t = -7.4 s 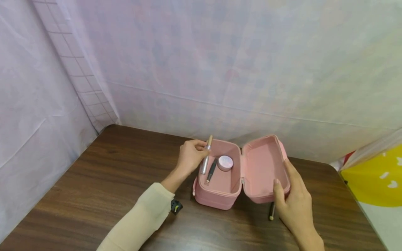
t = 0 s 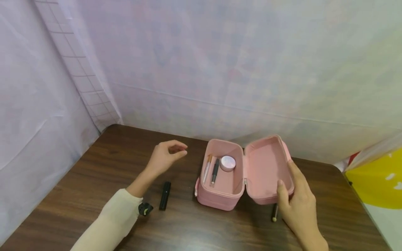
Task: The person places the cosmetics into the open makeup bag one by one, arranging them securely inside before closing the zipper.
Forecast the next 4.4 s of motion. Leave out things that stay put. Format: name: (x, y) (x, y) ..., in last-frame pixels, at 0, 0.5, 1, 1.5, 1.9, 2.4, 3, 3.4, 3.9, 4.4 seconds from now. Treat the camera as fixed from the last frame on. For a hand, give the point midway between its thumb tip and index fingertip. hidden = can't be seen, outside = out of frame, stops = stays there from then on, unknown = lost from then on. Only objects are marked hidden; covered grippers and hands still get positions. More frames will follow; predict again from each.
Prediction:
black lipstick tube: (165, 196) (165, 196) (165, 196) (165, 196) (164, 198) (162, 196) (164, 195) (166, 192) (183, 171) (201, 156)
left hand: (193, 149) (181, 163) (181, 174) (180, 184) (179, 185) (177, 185) (177, 184) (179, 180) (190, 160) (207, 145)

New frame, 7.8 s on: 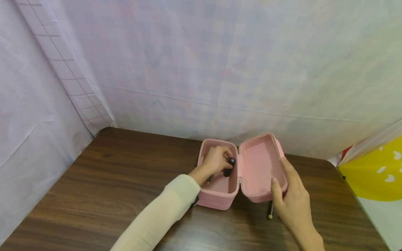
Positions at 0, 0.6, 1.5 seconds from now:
left hand: (237, 162) (237, 163) (229, 149)

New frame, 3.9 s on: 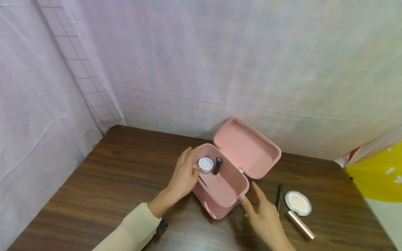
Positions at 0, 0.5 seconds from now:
right hand: (251, 186) (241, 189)

